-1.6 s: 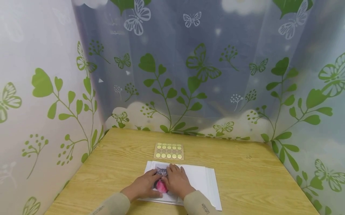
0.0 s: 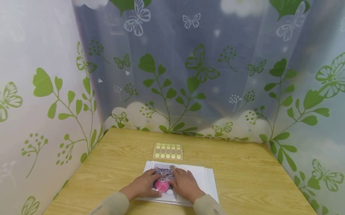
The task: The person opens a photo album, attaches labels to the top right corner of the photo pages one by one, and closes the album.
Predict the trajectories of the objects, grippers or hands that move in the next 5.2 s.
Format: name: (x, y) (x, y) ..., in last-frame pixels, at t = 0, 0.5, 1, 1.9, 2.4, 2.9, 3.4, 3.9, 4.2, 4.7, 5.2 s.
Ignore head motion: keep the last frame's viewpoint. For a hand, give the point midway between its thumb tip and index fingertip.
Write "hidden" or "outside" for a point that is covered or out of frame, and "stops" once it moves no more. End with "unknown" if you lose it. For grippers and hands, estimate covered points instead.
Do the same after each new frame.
left hand: (162, 181) (162, 181) (155, 175) (152, 172) (151, 172) (149, 173) (152, 172) (150, 170) (150, 169) (148, 170) (148, 163)
right hand: (172, 171) (172, 172) (181, 170) (202, 174) (201, 176) stops

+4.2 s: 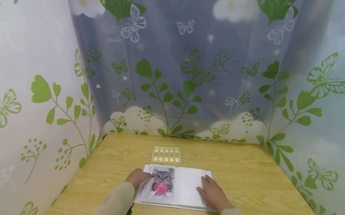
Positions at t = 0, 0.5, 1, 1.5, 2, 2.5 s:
white photo album: (176, 188) (175, 187) (172, 186) (169, 184) (177, 184) (180, 185)
left hand: (148, 172) (146, 173) (147, 166) (154, 157) (170, 156) (184, 160)

